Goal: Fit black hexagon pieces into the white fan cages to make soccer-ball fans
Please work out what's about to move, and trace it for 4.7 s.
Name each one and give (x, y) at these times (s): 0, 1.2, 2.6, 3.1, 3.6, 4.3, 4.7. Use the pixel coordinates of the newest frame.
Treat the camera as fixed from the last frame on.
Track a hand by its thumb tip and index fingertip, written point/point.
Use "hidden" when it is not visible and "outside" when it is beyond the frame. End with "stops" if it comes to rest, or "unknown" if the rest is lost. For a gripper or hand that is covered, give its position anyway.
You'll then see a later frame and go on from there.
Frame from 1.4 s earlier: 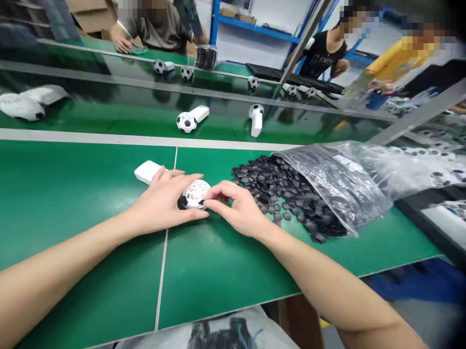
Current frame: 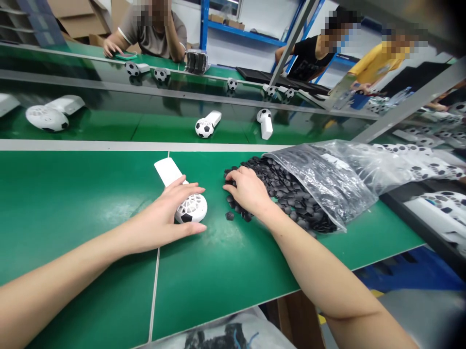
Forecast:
white soccer-ball fan: (182, 194) (187, 190) (188, 188) (193, 190) (188, 191) (193, 194) (196, 195)
left hand: (202, 224)/(203, 191) (195, 220)/(204, 196) (197, 218)/(202, 192) (197, 218)/(203, 193) (195, 218)/(192, 194) (184, 216)/(194, 195) (184, 218)/(196, 196)
right hand: (225, 186)/(227, 182) (203, 212)/(198, 217) (194, 218)/(202, 209) (210, 194)/(215, 195) (254, 174)/(251, 174) (215, 199)/(211, 191) (208, 202)/(205, 199)

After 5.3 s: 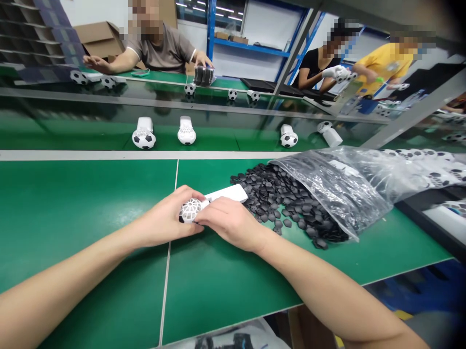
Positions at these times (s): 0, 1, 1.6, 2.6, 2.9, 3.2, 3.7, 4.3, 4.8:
white soccer-ball fan: (207, 204) (224, 137) (273, 136) stops
white soccer-ball fan: (186, 131) (186, 131) (209, 130) (193, 203) (194, 208) (190, 202) (200, 202) stops
left hand: (202, 226)/(205, 204) (217, 152)/(209, 144) (217, 142)/(215, 134) (210, 244)/(205, 205) (223, 232)/(209, 189) (213, 219)/(202, 185) (213, 215)/(206, 182) (220, 218)/(211, 188) (220, 217)/(212, 193)
right hand: (201, 219)/(196, 224) (248, 198)/(250, 191) (248, 207)/(248, 198) (233, 212)/(234, 210) (234, 212)/(234, 211) (230, 213)/(228, 204) (235, 204)/(228, 205) (219, 214)/(218, 216) (216, 216)/(220, 196)

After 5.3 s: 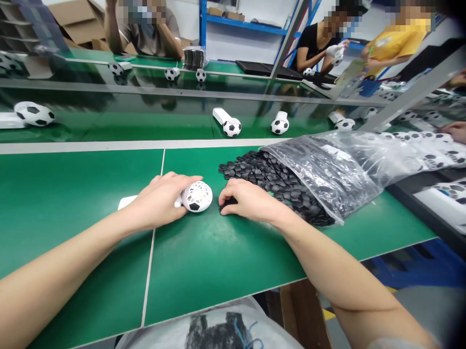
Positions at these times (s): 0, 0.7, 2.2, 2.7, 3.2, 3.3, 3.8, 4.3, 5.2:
white soccer-ball fan: (185, 199) (185, 192) (184, 191) (187, 190) (189, 184) (191, 184) (189, 183) (190, 182) (196, 185)
left hand: (186, 203)/(201, 179) (187, 202)/(204, 179) (206, 206)/(203, 183) (211, 208)/(208, 187) (199, 215)/(211, 185) (191, 211)/(209, 181) (205, 211)/(209, 187) (200, 209)/(211, 179) (189, 214)/(204, 189)
right hand: (224, 212)/(222, 206) (217, 186)/(212, 188) (206, 204)/(211, 194) (226, 199)/(225, 198) (224, 186)/(221, 187) (219, 193)/(213, 189) (202, 207)/(196, 212) (201, 199)/(209, 186) (220, 186)/(214, 187)

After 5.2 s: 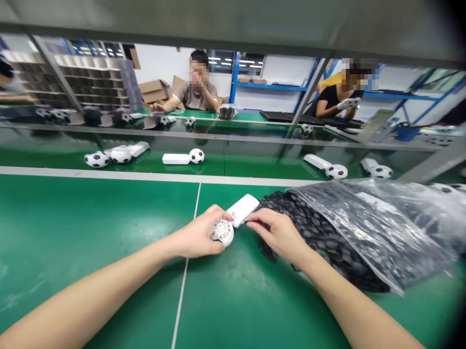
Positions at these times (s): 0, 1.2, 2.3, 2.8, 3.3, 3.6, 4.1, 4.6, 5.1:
white soccer-ball fan: (232, 220) (238, 219) (240, 206) (208, 152) (229, 161) stops
white soccer-ball fan: (127, 152) (127, 152) (127, 152) (127, 152) (186, 161) (207, 198) (231, 220) (236, 224) (232, 226)
left hand: (221, 247)/(235, 224) (230, 236)/(234, 225) (224, 223)/(221, 209) (200, 153)/(194, 153) (188, 176)/(183, 166) (200, 214)/(206, 194) (239, 233)/(221, 212) (241, 242)/(232, 211) (240, 247)/(236, 213)
right hand: (250, 223)/(245, 224) (234, 233)/(234, 233) (239, 218)/(245, 220) (256, 219)/(253, 213) (259, 215)/(255, 215) (249, 215)/(247, 214) (250, 221)/(251, 221) (246, 224)/(243, 225) (232, 238)/(231, 240)

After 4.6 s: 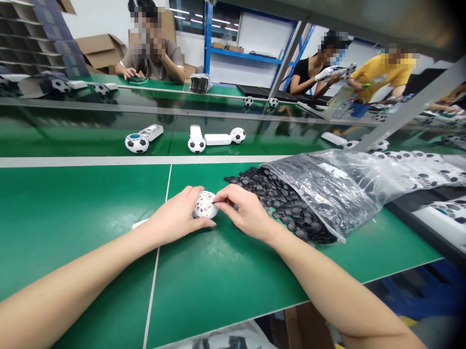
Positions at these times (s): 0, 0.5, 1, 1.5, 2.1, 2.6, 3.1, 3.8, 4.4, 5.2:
white soccer-ball fan: (198, 207) (194, 209) (195, 208) (200, 208) (195, 199) (192, 199) (193, 202) (192, 201) (198, 201) (201, 198)
left hand: (215, 222)/(207, 192) (214, 227)/(211, 193) (213, 225)/(209, 195) (212, 223)/(210, 195) (183, 204)/(207, 188) (180, 204)/(206, 187) (201, 222)/(211, 188) (214, 219)/(210, 197) (211, 227)/(213, 198) (209, 228)/(217, 197)
right hand: (219, 204)/(215, 205) (205, 219)/(205, 221) (208, 220)/(206, 193) (213, 208)/(211, 192) (227, 193)/(226, 190) (223, 199)/(218, 197) (218, 205)/(216, 205) (208, 217)/(206, 195) (228, 195)/(228, 194) (208, 218)/(209, 217)

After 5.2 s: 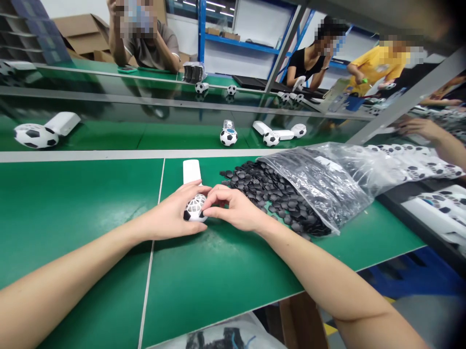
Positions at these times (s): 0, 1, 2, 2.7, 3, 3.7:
white soccer-ball fan: (194, 194) (194, 190) (201, 193) (204, 196) stops
left hand: (204, 224)/(213, 192) (210, 215)/(209, 189) (200, 221)/(207, 198) (193, 219)/(206, 197) (204, 214)/(205, 197) (200, 214)/(204, 197)
right hand: (203, 213)/(204, 212) (204, 212)/(209, 199) (233, 188)/(231, 190) (211, 207)/(206, 209) (204, 209)/(202, 212) (201, 211)/(203, 213)

